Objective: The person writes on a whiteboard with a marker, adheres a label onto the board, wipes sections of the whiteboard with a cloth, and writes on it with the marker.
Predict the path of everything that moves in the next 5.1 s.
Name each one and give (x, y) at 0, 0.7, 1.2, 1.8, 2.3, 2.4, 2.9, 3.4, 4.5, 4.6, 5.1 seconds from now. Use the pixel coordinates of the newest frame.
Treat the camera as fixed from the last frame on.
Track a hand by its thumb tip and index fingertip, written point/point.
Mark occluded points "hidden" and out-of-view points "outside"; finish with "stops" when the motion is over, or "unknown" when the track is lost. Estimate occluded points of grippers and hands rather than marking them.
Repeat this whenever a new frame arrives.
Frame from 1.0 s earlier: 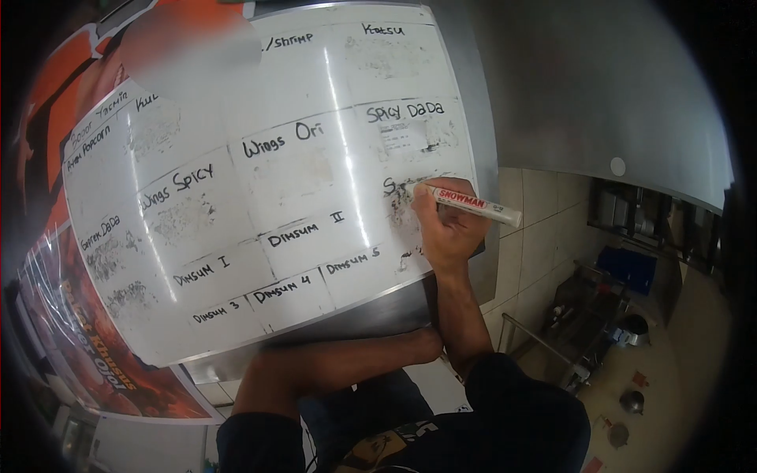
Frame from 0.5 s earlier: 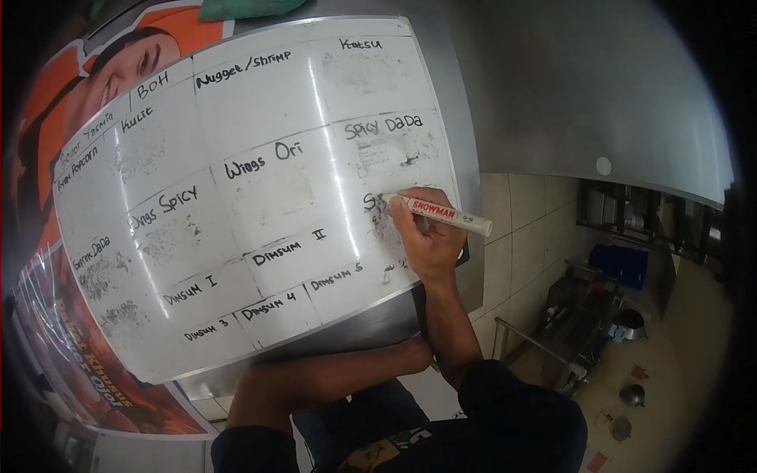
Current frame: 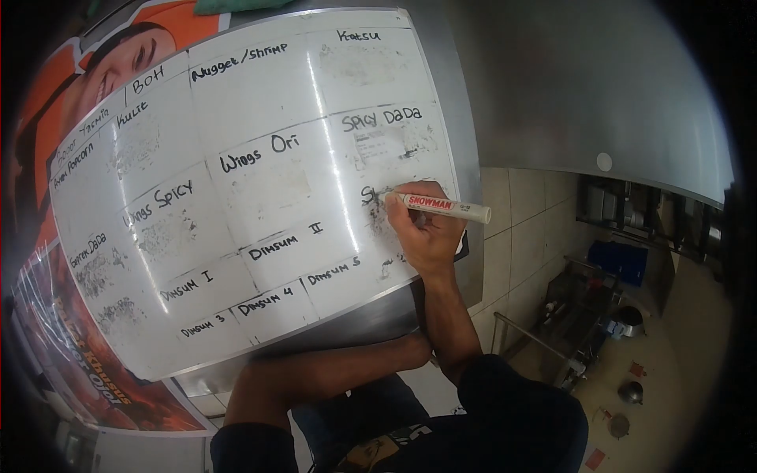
white Snowman marker: (439, 206) (444, 203) (450, 201) (450, 202) (456, 201) (453, 201) (460, 203) (464, 202) (473, 198) stops
left hand: (422, 356)/(418, 357) (424, 357)/(420, 357) (426, 356)/(423, 357) (422, 355)/(419, 356) (426, 358)/(423, 355) (424, 358)/(421, 356) (424, 359)/(421, 356) (422, 357)/(419, 358) (416, 354)/(412, 345) stops
right hand: (390, 198)/(398, 192) (396, 194)/(404, 188) (402, 190)/(409, 187) (404, 188)/(411, 184) (410, 186)/(416, 185) (409, 186)/(412, 186) (415, 185)/(420, 186) (417, 182)/(424, 188) (429, 187)/(433, 180) stops

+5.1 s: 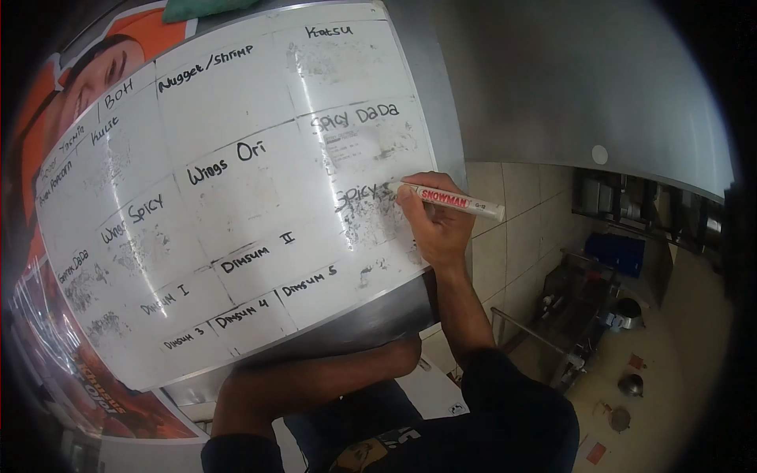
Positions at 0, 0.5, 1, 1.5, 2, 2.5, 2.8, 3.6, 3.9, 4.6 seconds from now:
white Snowman marker: (453, 200) (448, 199) (449, 200) (451, 197) (460, 199) (456, 197) (457, 198) (461, 197) (464, 199) (477, 201)
right hand: (403, 190)/(407, 180) (401, 188)/(406, 178) (402, 191)/(406, 187) (402, 185)/(409, 176) (412, 186)/(417, 182) (411, 184)/(414, 183) (408, 183)/(413, 188) (415, 182)/(418, 184) (418, 183)/(422, 185) (432, 179)/(435, 179)

